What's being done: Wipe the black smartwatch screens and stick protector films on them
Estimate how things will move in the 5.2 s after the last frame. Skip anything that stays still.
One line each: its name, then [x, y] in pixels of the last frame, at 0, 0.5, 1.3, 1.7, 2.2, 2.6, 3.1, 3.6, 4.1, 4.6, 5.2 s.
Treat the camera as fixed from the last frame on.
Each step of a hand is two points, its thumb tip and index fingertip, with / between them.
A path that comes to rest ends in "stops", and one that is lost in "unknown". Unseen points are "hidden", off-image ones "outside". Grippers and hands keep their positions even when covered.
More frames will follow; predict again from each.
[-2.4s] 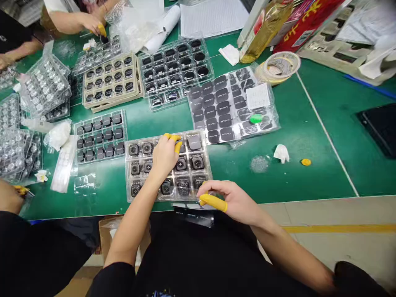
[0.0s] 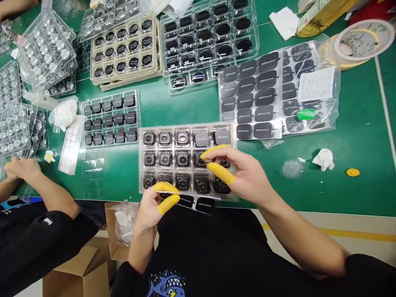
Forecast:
sheet of black protector films: [191, 202] [185, 196] [185, 205] [189, 197] [189, 223] [183, 212] [195, 189] [224, 204] [210, 191] [197, 185] [192, 183]
black smartwatch: [183, 138] [180, 137] [169, 189] [175, 187] [173, 202] [175, 192] [172, 192] [204, 210] [191, 195] [184, 198] [183, 193]
small white wiping cloth: [323, 159] [323, 159] [323, 159] [323, 159] [323, 159] [323, 159] [323, 159] [327, 148] [340, 150] [184, 200] [180, 203]
left hand: [181, 195]/[177, 195] [173, 194]/[179, 187] [170, 189]/[174, 187] [185, 205]/[174, 176] [193, 221]/[182, 189] [187, 202]/[173, 179] [182, 203]/[168, 180] [210, 231]/[203, 195] [201, 215]/[188, 183] [202, 218]/[193, 186] [194, 214]/[187, 181]
right hand: [205, 163]/[202, 160] [183, 141]/[177, 137] [182, 180]/[169, 179] [178, 186]/[184, 185] [180, 199]/[182, 197] [183, 186]/[174, 182] [225, 190]/[228, 191] [296, 157]/[291, 159] [332, 151]/[328, 149] [203, 205]/[181, 203] [195, 206]/[174, 205]

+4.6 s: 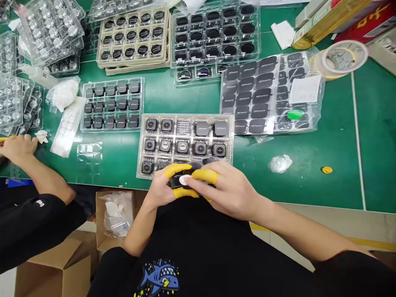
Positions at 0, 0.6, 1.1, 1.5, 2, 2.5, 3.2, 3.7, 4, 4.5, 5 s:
sheet of black protector films: [197, 167] [192, 166] [187, 167] [190, 178] [192, 163] [192, 160] [189, 177] [189, 169] [188, 171] [189, 173] [192, 176]
black smartwatch: [184, 178] [183, 174] [179, 173] [178, 172] [178, 171] [176, 172] [176, 173] [173, 178] [176, 180] [172, 182] [178, 183]
small white wiping cloth: [184, 179] [180, 180] [174, 180] [186, 167] [182, 175] [179, 173] [180, 168] [192, 178] [181, 177] [190, 188] [179, 194]
left hand: [199, 198]/[192, 169] [192, 193]/[187, 164] [188, 193]/[183, 165] [184, 189]/[179, 161] [184, 194]/[178, 162] [183, 193]/[178, 162] [183, 194]/[175, 162] [179, 202]/[174, 167] [181, 207]/[178, 168] [176, 207]/[175, 169] [179, 209]/[181, 172]
right hand: [201, 184]/[181, 181] [194, 184]/[174, 182] [187, 186]/[176, 183] [198, 173]/[186, 168] [195, 181]/[181, 176] [192, 179]/[179, 175] [193, 174]/[177, 171] [205, 185]/[190, 185] [194, 185]/[181, 180] [202, 194]/[194, 193] [192, 202]/[182, 201]

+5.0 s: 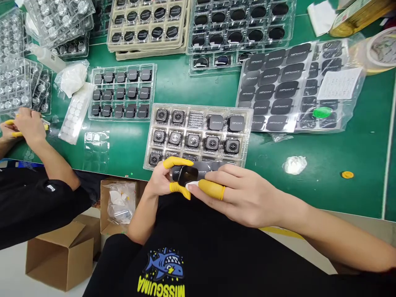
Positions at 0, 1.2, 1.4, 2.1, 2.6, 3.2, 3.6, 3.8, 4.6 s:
sheet of black protector films: [203, 169] [205, 163] [196, 179] [200, 174] [199, 163] [199, 178] [200, 159] [198, 175] [201, 169]
black smartwatch: [187, 176] [189, 171] [188, 171] [185, 168] [183, 167] [182, 167] [181, 165] [182, 166] [182, 169]
small white wiping cloth: [191, 186] [188, 179] [188, 160] [196, 159] [195, 183] [194, 158] [187, 176] [191, 161] [204, 166]
left hand: [187, 201]/[191, 165] [190, 195]/[191, 159] [191, 193]/[191, 158] [188, 192]/[186, 154] [185, 189]/[182, 153] [185, 190]/[182, 153] [183, 190]/[180, 153] [185, 189]/[182, 153] [186, 194]/[182, 156]
right hand: [204, 195]/[192, 194] [200, 189]/[187, 184] [202, 172]/[186, 164] [212, 166]/[195, 159] [210, 184]/[190, 185] [211, 166]/[187, 160] [204, 181]/[185, 180] [205, 169]/[188, 166] [224, 172]/[203, 170]

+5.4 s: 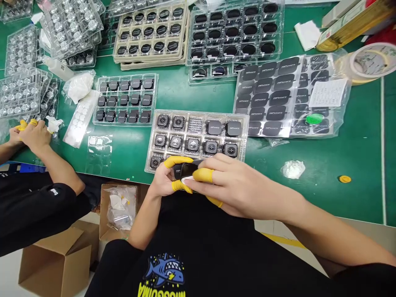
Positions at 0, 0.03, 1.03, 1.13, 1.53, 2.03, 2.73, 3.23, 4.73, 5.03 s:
sheet of black protector films: [198, 167] [199, 166] [214, 179] [209, 180] [214, 172] [224, 172] [220, 175] [224, 177] [229, 190] [220, 178]
black smartwatch: [188, 172] [189, 172] [201, 174] [200, 173] [194, 173] [207, 175] [198, 175] [201, 183] [209, 184] [196, 172]
small white wiping cloth: [187, 180] [192, 181] [209, 170] [202, 168] [235, 183] [223, 180] [289, 164] [326, 169] stops
left hand: [190, 193]/[188, 161] [190, 194]/[188, 161] [203, 199]/[202, 161] [201, 198]/[201, 161] [196, 197]/[195, 160] [210, 200]/[210, 164] [198, 200]/[199, 162] [202, 206]/[203, 170] [214, 207]/[210, 173] [199, 186]/[192, 162]
right hand: [204, 187]/[188, 185] [207, 189]/[191, 186] [228, 179]/[210, 172] [216, 177]/[200, 171] [255, 185]/[236, 188] [241, 187]/[222, 180] [298, 169]/[283, 166] [321, 167]/[343, 161] [241, 175]/[233, 173] [245, 188]/[235, 194]

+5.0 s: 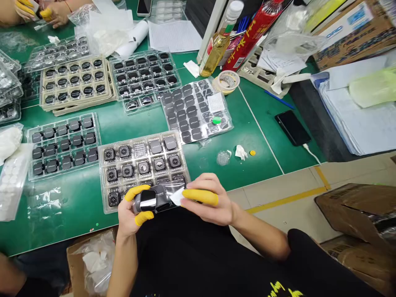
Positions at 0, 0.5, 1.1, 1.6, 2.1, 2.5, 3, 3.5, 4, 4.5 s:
single black protector film: [173, 193] [156, 191] [142, 191] [144, 195] [145, 195] [144, 197] [144, 197] [145, 197] [149, 194] [150, 195]
left hand: [151, 215]/[145, 189] [160, 218]/[151, 184] [154, 215]/[143, 184] [157, 219]/[145, 183] [153, 219]/[144, 183] [153, 217]/[145, 182] [152, 217]/[144, 183] [153, 217]/[146, 181] [153, 216]/[147, 185] [152, 212]/[147, 183]
right hand: [185, 199]/[179, 210] [172, 187]/[170, 188] [141, 191]/[144, 195] [138, 194]/[143, 197] [141, 192]/[144, 196] [140, 191]/[145, 196] [141, 192]/[143, 196] [143, 188]/[142, 193] [139, 199]/[146, 192] [149, 183]/[148, 189]

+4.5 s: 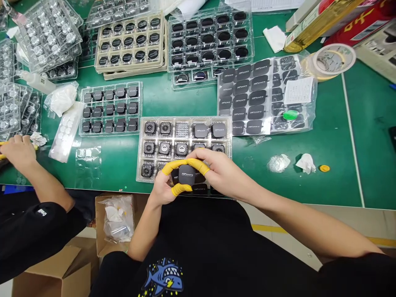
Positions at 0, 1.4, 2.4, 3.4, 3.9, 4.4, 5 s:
sheet of black protector films: [199, 186] [196, 179] [199, 179] [195, 181] [187, 188] [185, 185] [201, 190]
black smartwatch: [187, 175] [182, 129] hidden [181, 129] stops
black smartwatch: [165, 128] [165, 128] [163, 128] [177, 142] [175, 172] [172, 175] [188, 193]
single black protector film: [187, 175] [182, 129] hidden [181, 129] stops
left hand: [189, 192]/[185, 163] [187, 182]/[192, 169] [184, 180]/[198, 185] [176, 168]/[183, 162] [181, 185]/[173, 160] [181, 184]/[173, 165] [189, 204]/[184, 182]
right hand: [192, 163]/[188, 168] [181, 122]/[184, 125] [167, 129]/[163, 127] [180, 144]/[185, 136] [176, 177]/[175, 166] [182, 176]/[173, 168] [297, 155]/[290, 157]

